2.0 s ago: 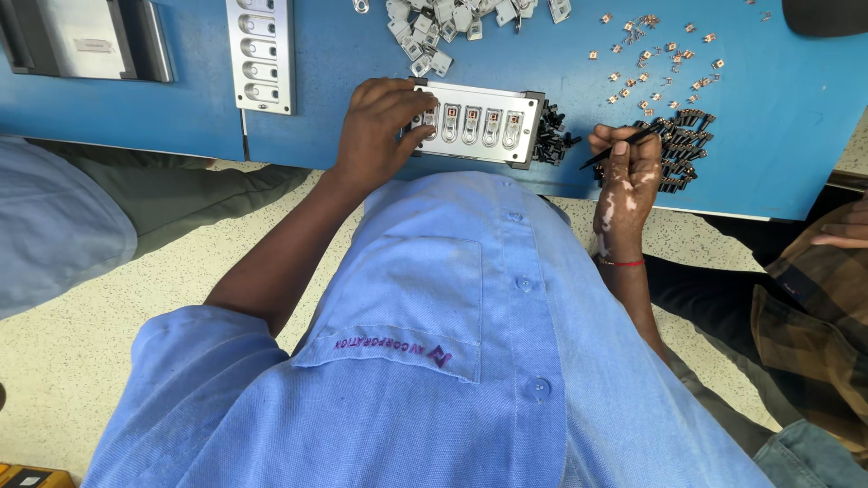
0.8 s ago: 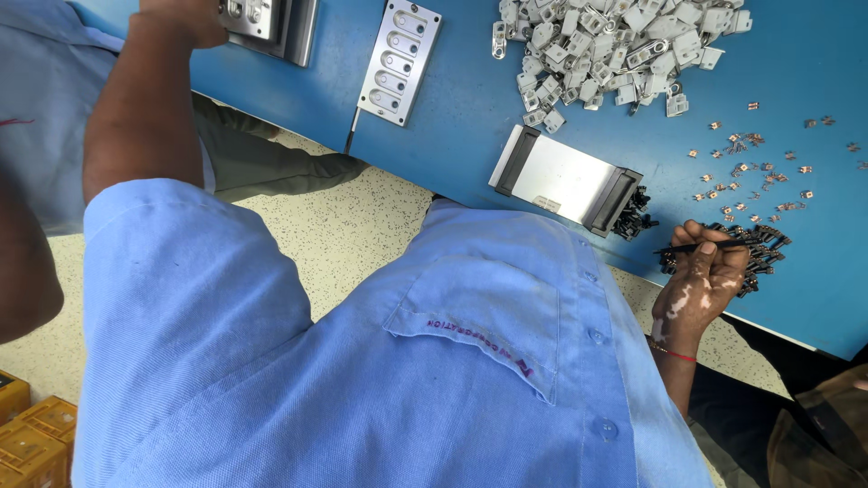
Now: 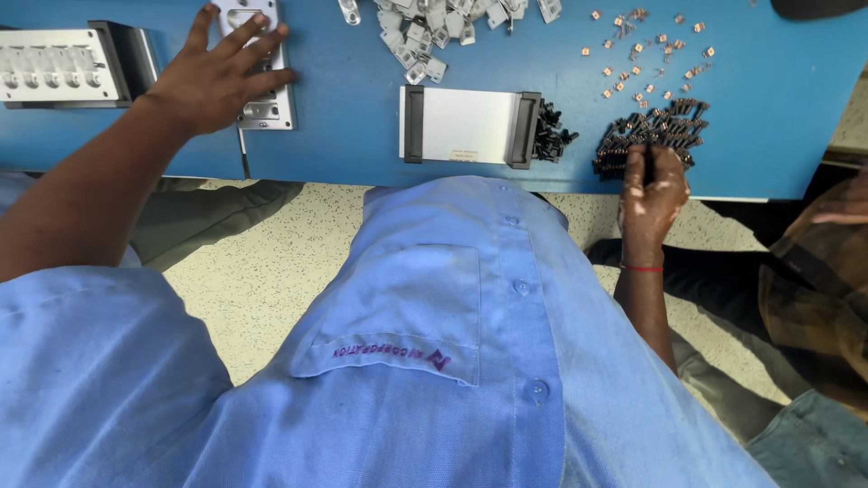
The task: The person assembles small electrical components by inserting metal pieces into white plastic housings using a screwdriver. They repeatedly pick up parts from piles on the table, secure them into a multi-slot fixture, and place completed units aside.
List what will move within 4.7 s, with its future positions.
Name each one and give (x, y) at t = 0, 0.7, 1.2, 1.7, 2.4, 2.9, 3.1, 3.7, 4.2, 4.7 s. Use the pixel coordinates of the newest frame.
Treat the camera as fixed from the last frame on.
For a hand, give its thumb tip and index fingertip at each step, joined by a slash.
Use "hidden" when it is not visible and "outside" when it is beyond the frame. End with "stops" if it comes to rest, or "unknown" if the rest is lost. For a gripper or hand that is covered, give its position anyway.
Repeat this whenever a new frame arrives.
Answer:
five-slot metal fixture plate: (260, 65) (470, 136) stops
black tweezers: (648, 160) (621, 133) (638, 131) (656, 137) (604, 123) (646, 129) (626, 135) (637, 125) (649, 117) (632, 127)
white plastic housing: hidden hidden hidden hidden (550, 121) (554, 125) (543, 137) (516, 130) stops
white plastic housing: hidden hidden hidden hidden (513, 74) (513, 74) (513, 74) (513, 74) (512, 68) (548, 99)
left hand: (251, 93)/(297, 70) (472, 176)/(486, 101) (482, 176)/(504, 104) (574, 33)/(577, 13) (565, 137)/(567, 117) (569, 138)/(572, 119) (555, 154)/(568, 131) (521, 148)/(524, 120) (512, 81)/(516, 50) (546, 107)/(551, 88)
right hand: (635, 153)/(633, 154) (604, 141)/(629, 142) (614, 126)/(626, 138) (617, 127)/(629, 135) (597, 129)/(592, 114) (646, 128)/(648, 120) (620, 137)/(620, 133) (626, 134)/(645, 121) (635, 116)/(643, 123) (604, 121)/(620, 121)

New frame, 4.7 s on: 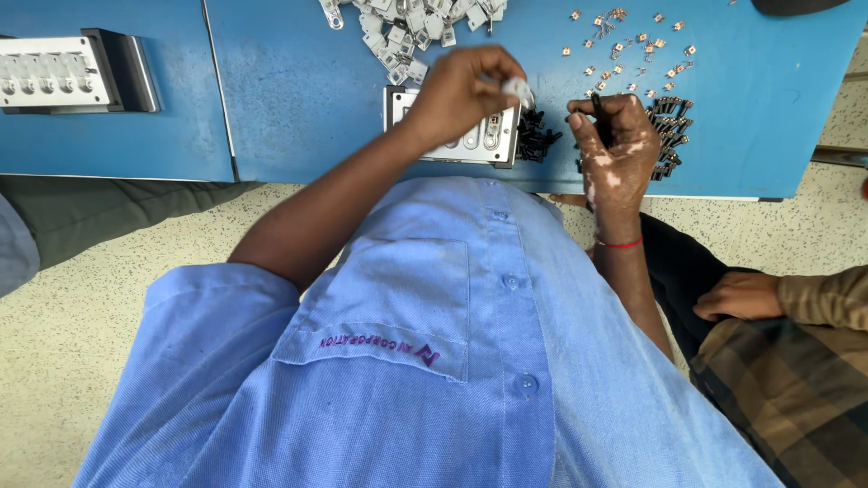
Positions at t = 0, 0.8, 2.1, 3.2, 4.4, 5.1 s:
black tweezers: (601, 119) (609, 106) (573, 129) (596, 116) (610, 108) (604, 118)
white plastic housing: (517, 92) (519, 117) (461, 128) stops
white plastic housing: hidden hidden hidden hidden (524, 116) (489, 116)
left hand: (516, 101)/(520, 82) (517, 128)/(523, 106) (462, 139)/(471, 113) (473, 56)/(484, 52) (518, 129)/(529, 102) (496, 136)/(501, 110)
right hand: (574, 113)/(589, 113) (611, 111)/(617, 100) (567, 145)/(580, 139) (572, 111)/(586, 117) (603, 109)/(602, 105) (611, 125)/(607, 115)

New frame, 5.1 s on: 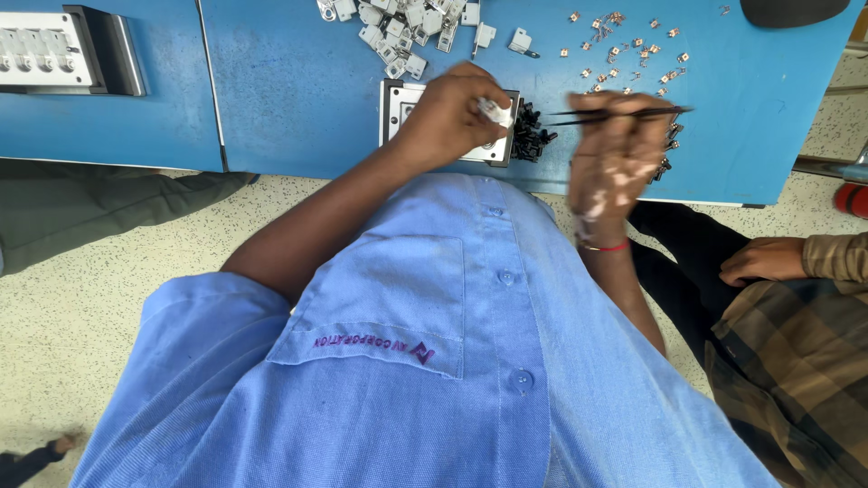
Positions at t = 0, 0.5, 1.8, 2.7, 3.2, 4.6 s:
black tweezers: (614, 115) (611, 115) (562, 110) (602, 102) (571, 115) (604, 127)
white plastic housing: (495, 111) (452, 122) hidden hidden hidden (451, 125)
white plastic housing: (521, 42) (521, 42) (514, 116) (516, 107) (518, 116) (432, 127)
left hand: (501, 132)/(507, 105) (459, 133)/(460, 103) (514, 135)/(513, 102) (510, 119)/(522, 92) (514, 126)/(526, 102) (474, 71)/(479, 46)
right hand: (621, 123)/(617, 112) (608, 129)/(618, 115) (537, 109)/(542, 104) (597, 103)/(596, 94) (566, 117)/(562, 115) (603, 135)/(614, 127)

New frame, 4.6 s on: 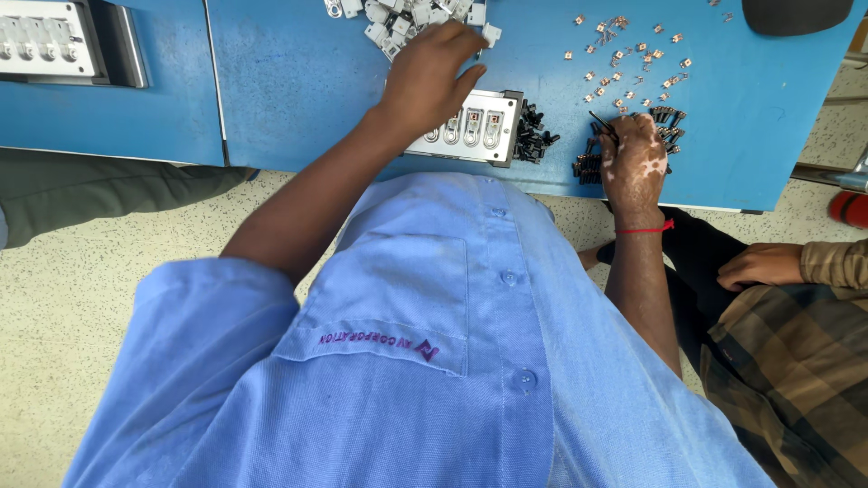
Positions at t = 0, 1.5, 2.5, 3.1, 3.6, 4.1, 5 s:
five-slot metal fixture plate: (452, 125) (452, 125) (452, 125) (452, 125) (445, 125) (335, 98) (127, 49)
black tweezers: (604, 129) (577, 94) (553, 121) (629, 121) (611, 124) (611, 135) (650, 127)
white plastic housing: (492, 129) (492, 129) (492, 129) (492, 129) (489, 135) (386, 108) (181, 55)
white plastic housing: (472, 126) (472, 126) (472, 126) (472, 126) (467, 132) (365, 106) (155, 52)
white plastic housing: (490, 35) (515, 112) (497, 118) (412, 119) hidden hidden (68, 43)
left hand: (476, 71)/(482, 47) (519, 127)/(527, 104) (500, 134)/(507, 107) (421, 129)/(415, 99) (445, 158)/(472, 84) unknown
right hand: (603, 137)/(613, 130) (565, 104)/(557, 88) (535, 128)/(534, 122) (628, 119)/(629, 113) (616, 124)/(619, 117) (613, 137)/(616, 129) (648, 121)/(645, 116)

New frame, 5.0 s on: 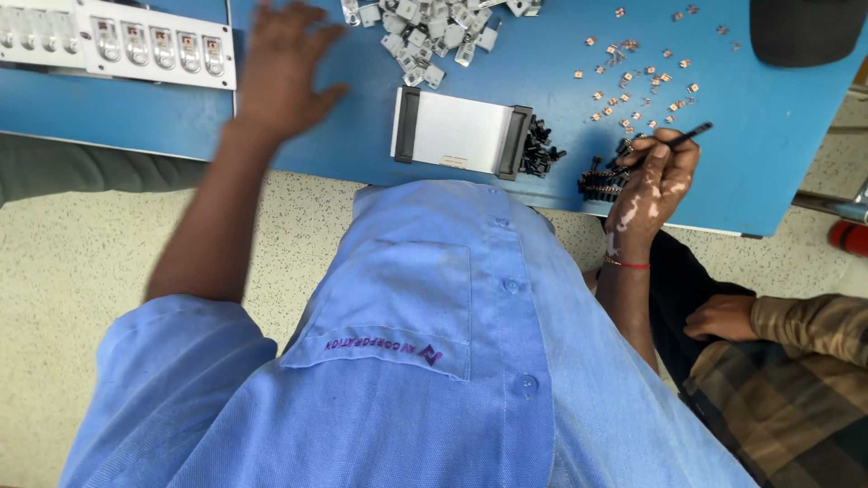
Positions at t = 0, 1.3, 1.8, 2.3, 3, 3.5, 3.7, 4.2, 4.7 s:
black tweezers: (665, 146) (598, 142) (589, 135) (594, 112) (596, 135) (593, 145) (596, 148) (578, 148) (587, 117)
left hand: (340, 88)/(334, 29) (466, 108)/(473, 93) (543, 149)/(552, 138) (549, 152)/(556, 151) (563, 135)/(565, 129) (563, 139)/(558, 137) (566, 139)/(561, 138) (547, 140)/(564, 127) (562, 117)/(568, 98)
right hand: (663, 140)/(659, 136) (585, 145)/(583, 142) (584, 144)/(586, 138) (591, 125)/(598, 118) (571, 146)/(579, 142) (570, 149)/(577, 146) (570, 152)/(580, 147) (572, 149)/(582, 144) (598, 118)/(603, 111)

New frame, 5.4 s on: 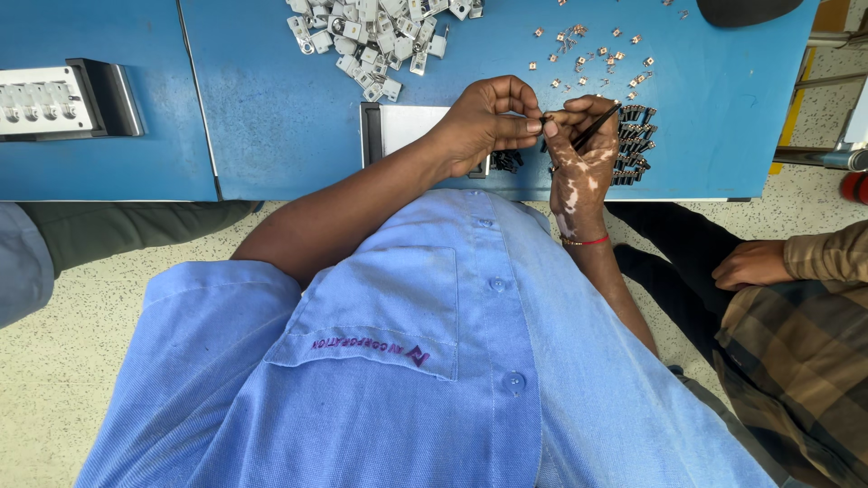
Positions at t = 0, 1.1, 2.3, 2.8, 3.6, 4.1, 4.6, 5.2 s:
black tweezers: (594, 127) (556, 125) (591, 112) (577, 123) (563, 92) (580, 108) (579, 113) (586, 83)
small black plastic pin: hidden hidden hidden hidden (523, 87) (546, 104) hidden hidden
left hand: (537, 125)/(533, 109) (510, 130)/(521, 126) (536, 105)/(542, 95) (533, 114)/(539, 106) (529, 95)/(530, 86) (538, 110)/(539, 102) (507, 133)/(513, 117) (531, 116)/(544, 105)
right hand: (546, 123)/(568, 111) (559, 126)/(561, 122) (553, 107)/(563, 101) (551, 113)/(556, 109) (551, 92)/(558, 89) (543, 108)/(549, 105) (572, 117)/(581, 115) (581, 90)/(592, 87)

